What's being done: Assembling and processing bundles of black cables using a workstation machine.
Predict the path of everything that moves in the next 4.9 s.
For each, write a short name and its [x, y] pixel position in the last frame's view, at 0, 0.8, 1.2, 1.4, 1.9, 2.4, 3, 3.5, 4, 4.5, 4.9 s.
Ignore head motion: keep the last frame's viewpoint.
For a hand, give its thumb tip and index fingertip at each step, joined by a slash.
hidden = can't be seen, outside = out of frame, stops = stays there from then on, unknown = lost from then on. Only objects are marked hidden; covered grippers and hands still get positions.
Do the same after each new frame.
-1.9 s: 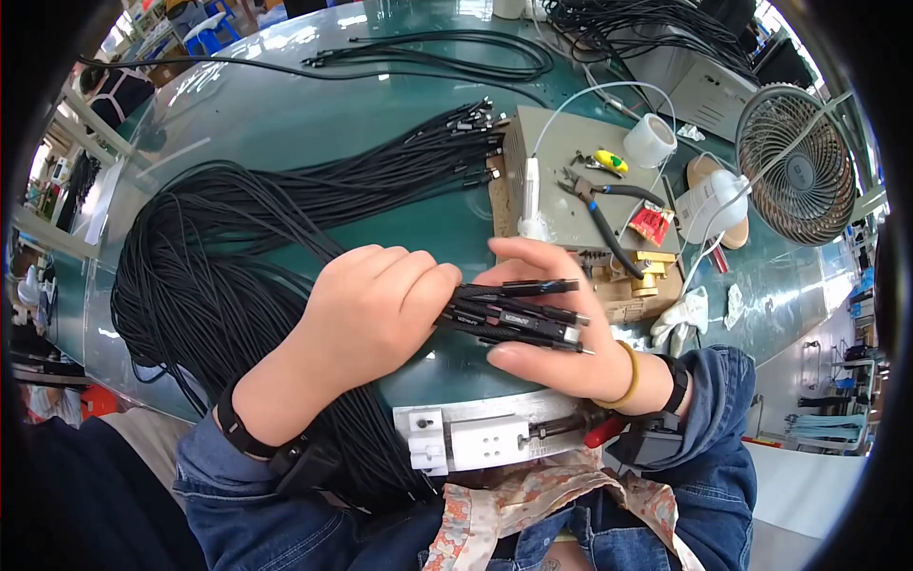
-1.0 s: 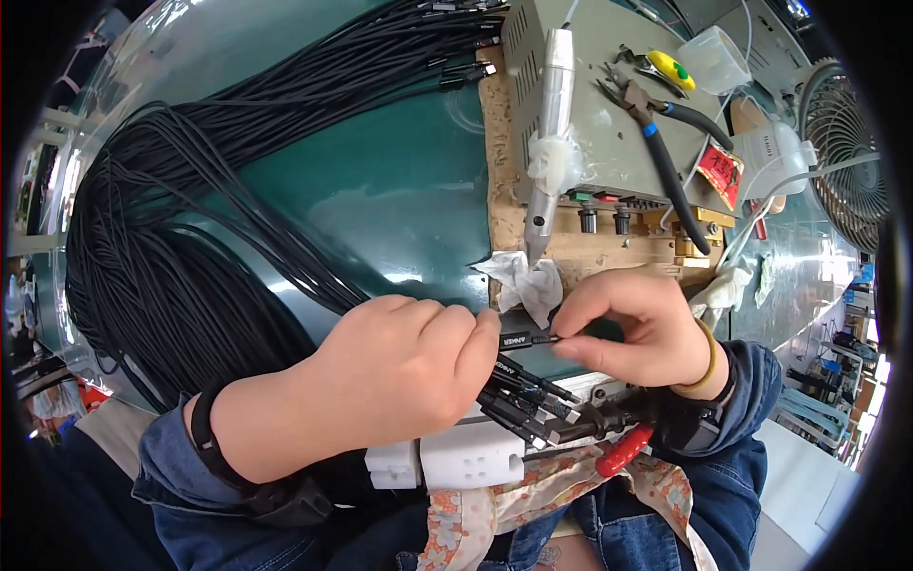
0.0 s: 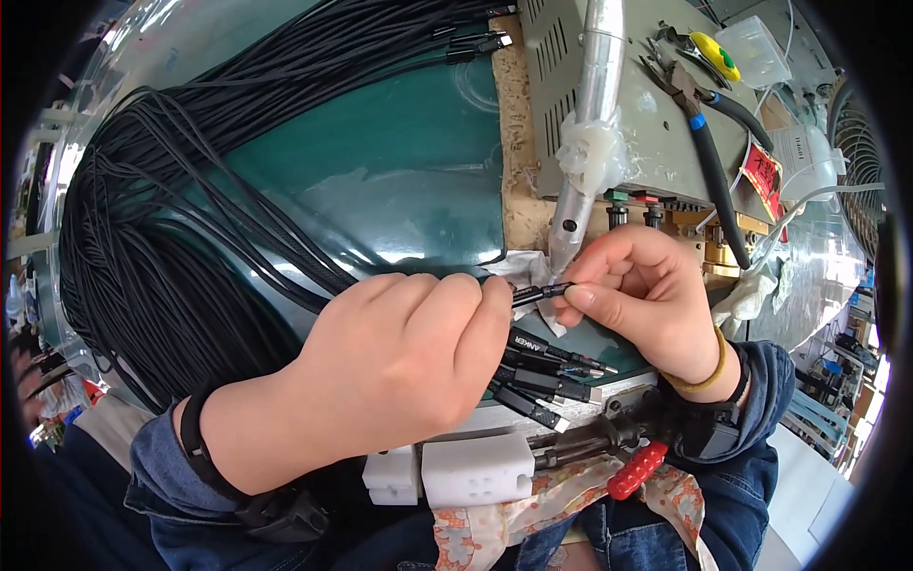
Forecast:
small bunch of black USB cables: [519, 357] [503, 420] [511, 389] [512, 388] [520, 348] [519, 364] [501, 412] [509, 390] [522, 350] [521, 360] [516, 389]
left hand: [465, 330]/[484, 291] [497, 387]/[508, 354] [494, 354]/[514, 320] [487, 351]/[498, 316] [478, 314]/[491, 271] [479, 325]/[493, 289] [495, 385]/[502, 356] [508, 356]/[521, 312] [483, 326]/[496, 282] [486, 324]/[501, 282] [491, 339]/[504, 302]
right hand: [575, 295]/[576, 276] [576, 377]/[585, 361] [593, 382]/[606, 356] [580, 353]/[593, 332] [580, 288]/[574, 271] [576, 307]/[585, 291] [566, 368]/[583, 350] [572, 406]/[580, 384] [571, 296]/[564, 276] [575, 292]/[575, 273] [578, 314]/[575, 302]

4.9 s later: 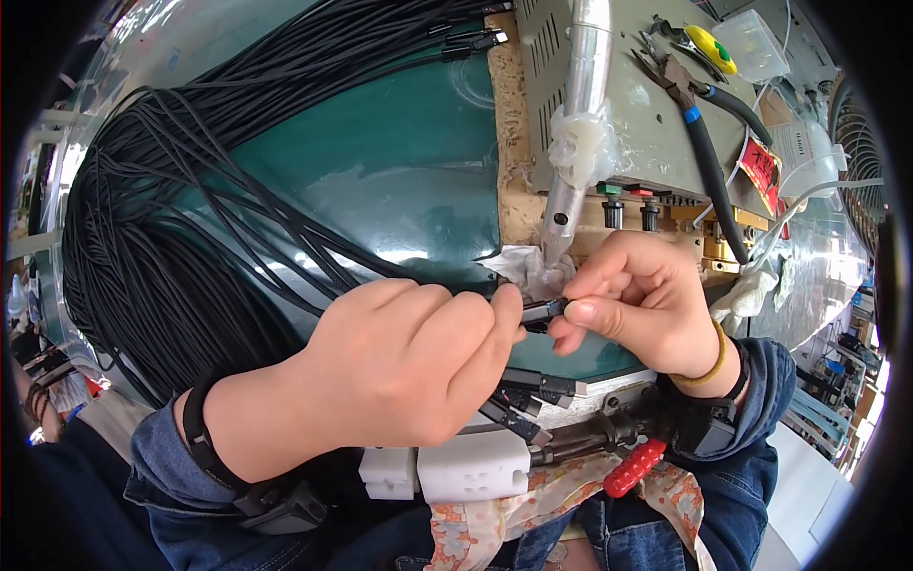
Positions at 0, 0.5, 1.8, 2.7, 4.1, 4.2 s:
small bunch of black USB cables: [514, 383] [504, 375] [514, 351] [513, 385] [514, 335] [520, 340]
left hand: [489, 332]/[501, 295] [496, 334]/[505, 295] [470, 324]/[474, 289] [492, 346]/[516, 303] [482, 323]/[492, 279] [489, 325]/[501, 286]
right hand: [576, 308]/[573, 295] [593, 321]/[592, 306] [575, 287]/[570, 275] [574, 326]/[580, 322] [569, 286]/[578, 279] [564, 315]/[572, 317]

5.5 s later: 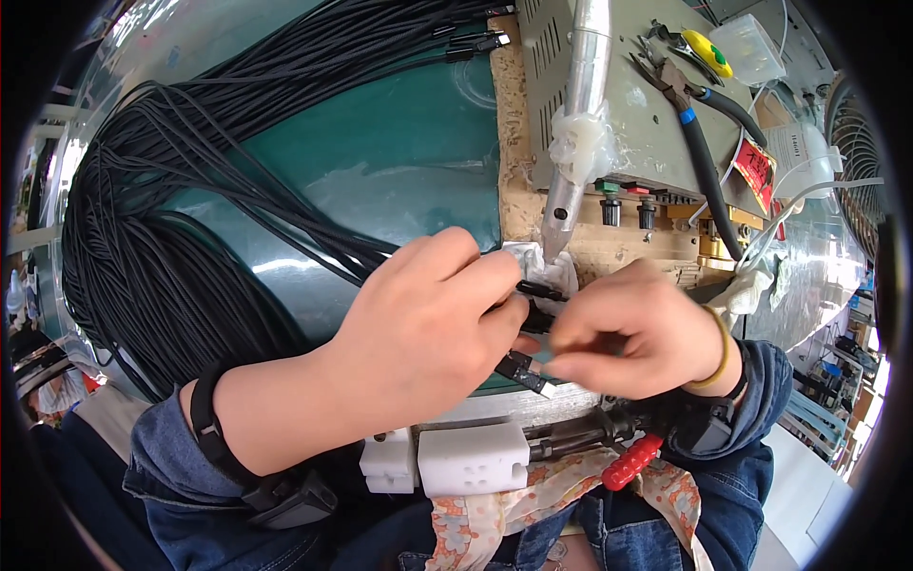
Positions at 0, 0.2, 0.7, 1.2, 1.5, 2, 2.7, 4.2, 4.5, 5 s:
small bunch of black USB cables: [525, 321] [518, 359] [513, 323] [512, 324] [521, 327] [532, 324] [521, 332] [472, 313] [478, 316] [500, 321]
left hand: [503, 342]/[516, 303] [497, 341]/[497, 309] [475, 310]/[495, 265] [471, 314]/[495, 264] [471, 325]/[507, 286] [485, 350]/[514, 301] [479, 358]/[498, 327] [446, 302]/[459, 262] [450, 307]/[464, 273] [450, 343]/[461, 299]
right hand: [558, 367]/[574, 352] [539, 370]/[552, 359] [564, 255]/[573, 296] [563, 291]/[574, 278] [563, 314]/[567, 330] [572, 335]/[576, 347] [544, 411]/[573, 394] [532, 262]/[532, 289] [538, 276]/[534, 290] [534, 317]/[543, 332]

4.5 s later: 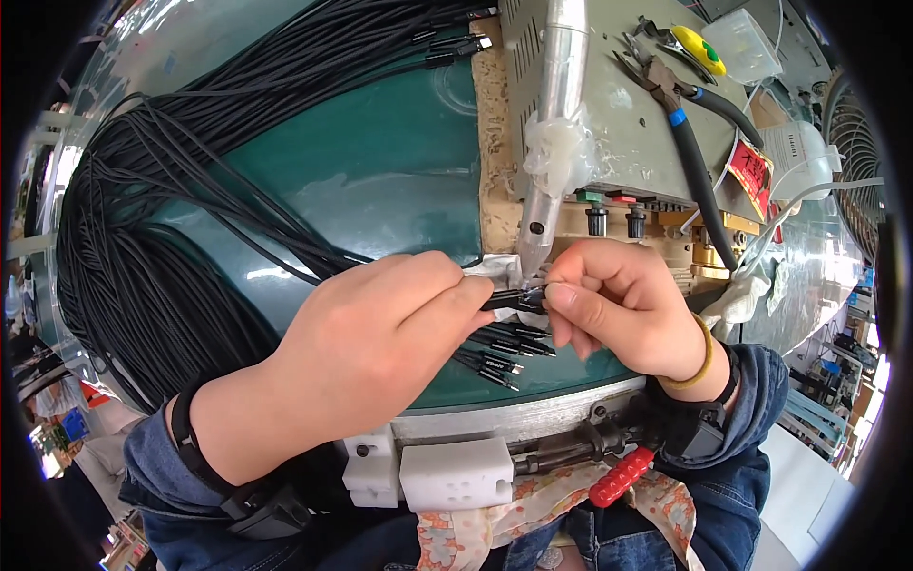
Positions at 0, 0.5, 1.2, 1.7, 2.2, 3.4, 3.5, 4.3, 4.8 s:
small bunch of black USB cables: [492, 335] [515, 340] [471, 347] [382, 494] [381, 497] [367, 503] [367, 496] [370, 500] [357, 505]
red-handled toggle clamp lever: [622, 475] [622, 475] [613, 468] [745, 442] [686, 463] [740, 444] [747, 438] [681, 471] [733, 454]
left hand: [463, 326]/[479, 292] [464, 362]/[477, 319] [421, 342]/[443, 323] [330, 482]/[377, 479] [334, 487]/[375, 475] [322, 493]/[369, 468] [315, 487]/[359, 457] [340, 481]/[364, 464] [314, 494]/[351, 470]
right hand: [552, 294]/[547, 307] [548, 335]/[556, 349] [572, 485]/[600, 459] [776, 421]/[742, 444] [664, 446]/[654, 449] [769, 428]/[734, 441] [775, 424]/[740, 442] [682, 478]/[656, 461] [744, 444]/[716, 449]

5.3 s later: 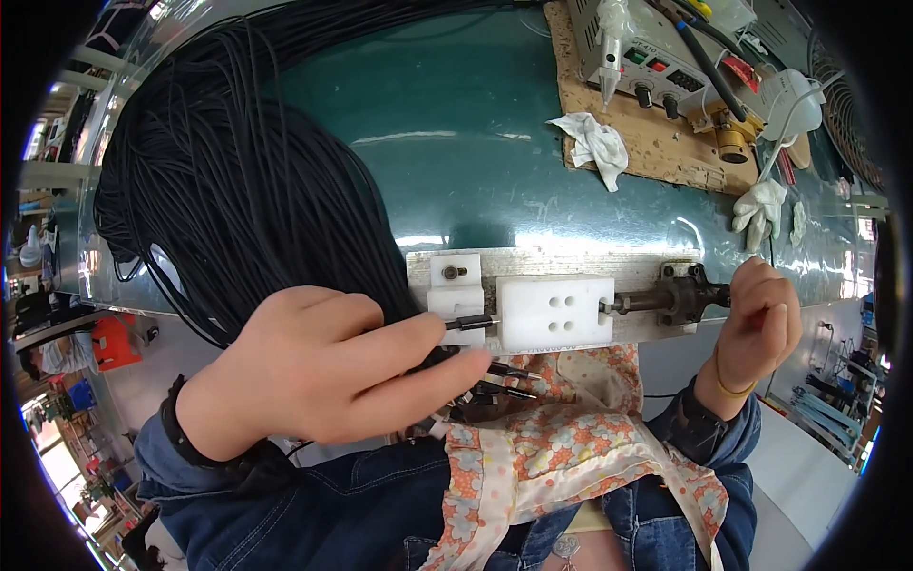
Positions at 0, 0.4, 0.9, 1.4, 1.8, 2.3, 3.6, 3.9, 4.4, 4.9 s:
small bunch of black USB cables: [435, 360] [423, 377] [406, 383] [431, 347] [426, 348] [429, 319] [462, 331] [471, 330] [457, 321] hidden
red-handled toggle clamp lever: [765, 307] [797, 308] [743, 308] [774, 315] [751, 307] [701, 310] [795, 325] [803, 319] [764, 326] [719, 294]
left hand: [394, 377]/[455, 338] [380, 352]/[444, 298] [365, 363]/[420, 313] [420, 354]/[450, 310] [383, 354]/[455, 319] [383, 353]/[455, 316] [403, 370]/[444, 336] [410, 375]/[455, 339] [389, 362]/[444, 327] outside
right hand: [771, 302]/[746, 310] [826, 294]/[799, 311] [712, 299]/[705, 307] [798, 305]/[765, 313] [746, 307]/[730, 316] [707, 297]/[715, 315] [817, 316]/[789, 344] [823, 315]/[794, 339] [782, 315]/[751, 328] [712, 272]/[710, 293]

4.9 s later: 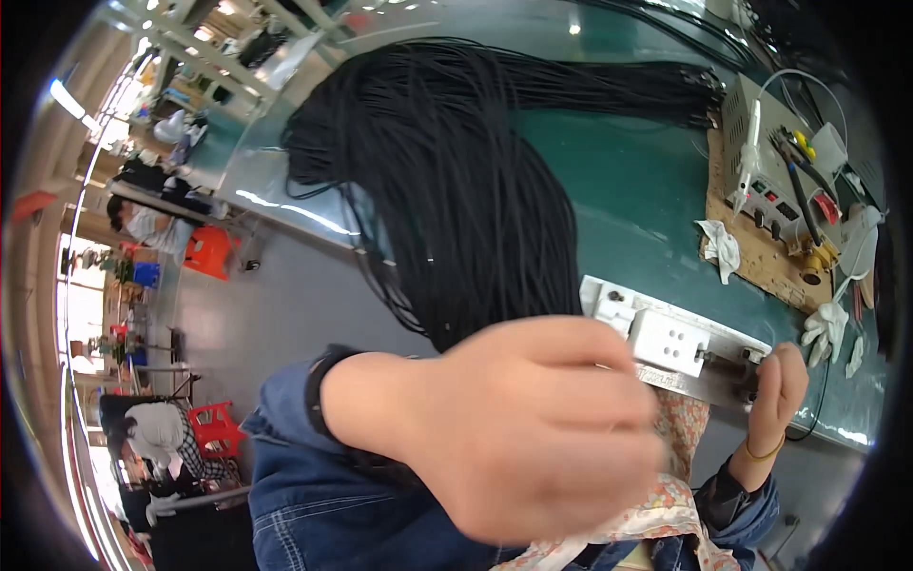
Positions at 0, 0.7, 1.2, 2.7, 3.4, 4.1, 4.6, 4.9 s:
red-handled toggle clamp lever: [778, 380] [774, 354] [774, 352] [775, 350] [776, 357] [778, 354] [785, 350] [778, 362]
right hand: [776, 358]/[771, 380] [758, 321]/[764, 346] [762, 317]/[766, 340] [759, 315]/[761, 337] [765, 319]/[767, 340] [768, 316]/[768, 331] [781, 313]/[779, 327] [769, 322]/[770, 346]

